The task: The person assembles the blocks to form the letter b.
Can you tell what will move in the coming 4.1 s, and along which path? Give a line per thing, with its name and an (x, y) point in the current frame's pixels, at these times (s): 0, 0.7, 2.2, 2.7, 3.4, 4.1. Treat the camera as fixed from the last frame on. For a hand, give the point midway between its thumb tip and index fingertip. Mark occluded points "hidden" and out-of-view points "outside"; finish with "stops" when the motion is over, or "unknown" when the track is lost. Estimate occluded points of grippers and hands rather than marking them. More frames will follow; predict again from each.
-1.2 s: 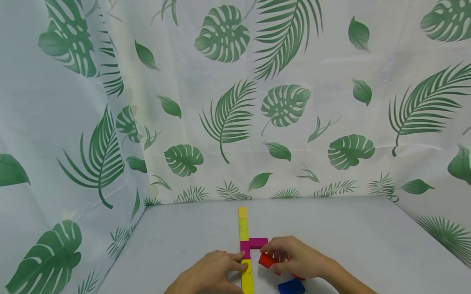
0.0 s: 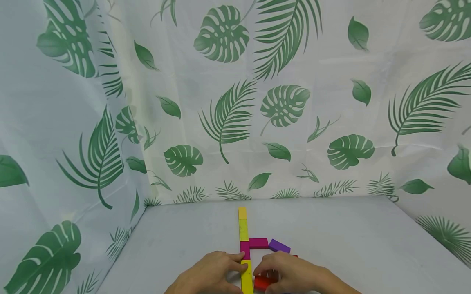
right hand: (264, 283) (266, 286) (264, 286) (268, 276) (292, 287) (293, 288)

